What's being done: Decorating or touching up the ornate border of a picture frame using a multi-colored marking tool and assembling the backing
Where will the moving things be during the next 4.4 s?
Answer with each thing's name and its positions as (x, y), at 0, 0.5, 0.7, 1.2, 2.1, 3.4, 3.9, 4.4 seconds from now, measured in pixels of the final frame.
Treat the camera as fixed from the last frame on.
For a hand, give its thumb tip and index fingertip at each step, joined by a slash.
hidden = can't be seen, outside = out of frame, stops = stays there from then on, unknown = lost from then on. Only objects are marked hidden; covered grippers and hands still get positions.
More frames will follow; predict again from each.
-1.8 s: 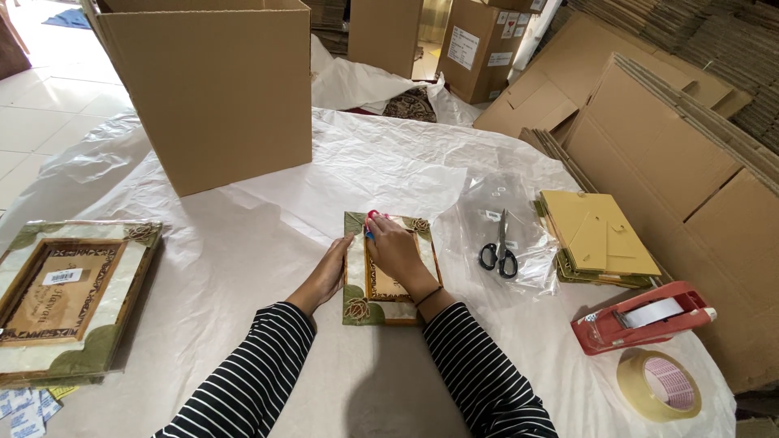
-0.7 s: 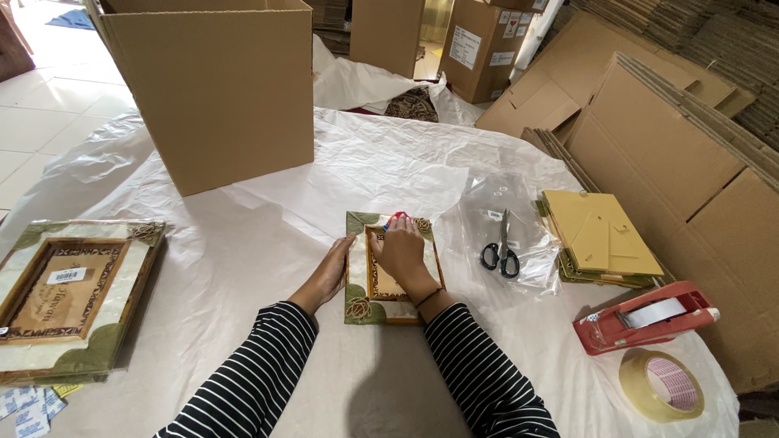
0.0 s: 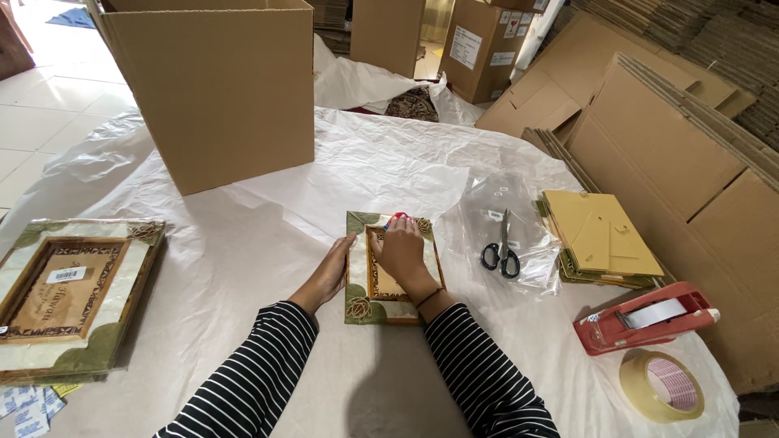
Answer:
multi-colored cloth: (394, 220) (388, 219) (379, 223) (397, 220) (397, 222) (374, 226) (391, 245) (379, 251)
right hand: (370, 236)/(395, 221) (371, 235)/(389, 215) (372, 237)/(376, 220) (370, 236)/(397, 220) (370, 237)/(399, 222) (379, 244)/(362, 223) (381, 246)/(369, 229) (354, 288)/(356, 244)

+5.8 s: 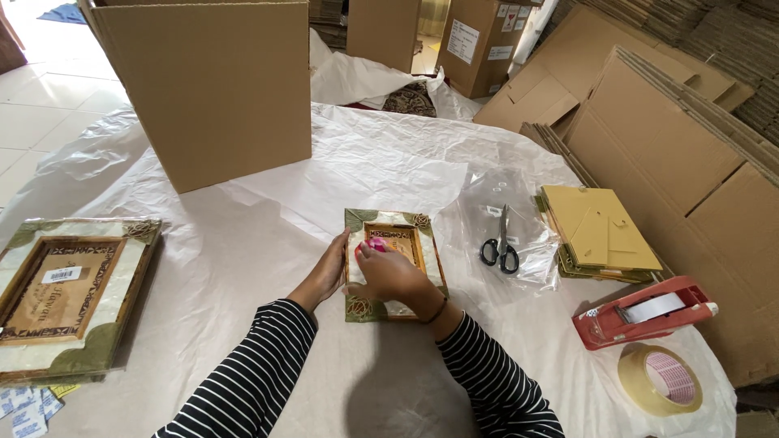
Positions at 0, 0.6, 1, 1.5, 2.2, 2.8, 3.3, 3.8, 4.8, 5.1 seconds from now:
left hand: (348, 228)/(356, 235) (359, 219)/(358, 224) (355, 222)/(360, 226) (351, 225)/(356, 234) (355, 220)/(361, 232) (347, 229)/(354, 234) (353, 222)/(363, 228) (353, 226)/(363, 232) (345, 219)/(354, 249) (339, 228)/(339, 259)
right hand: (343, 288)/(359, 254) (333, 287)/(344, 254) (342, 287)/(361, 257) (330, 292)/(346, 251) (329, 298)/(345, 258) (337, 289)/(357, 247) (325, 298)/(342, 256) (341, 289)/(356, 249) (326, 286)/(337, 241) (333, 285)/(337, 242)

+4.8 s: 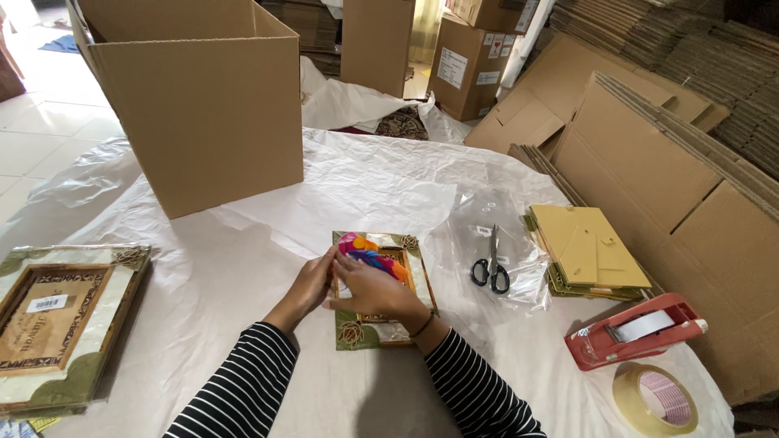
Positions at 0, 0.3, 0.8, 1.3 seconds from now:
left hand: (340, 239)/(348, 269) (334, 248)/(334, 279) (403, 403)/(494, 389) unknown
right hand: (320, 305)/(332, 261) (328, 304)/(332, 262) (330, 301)/(334, 259) (337, 287)/(340, 251)

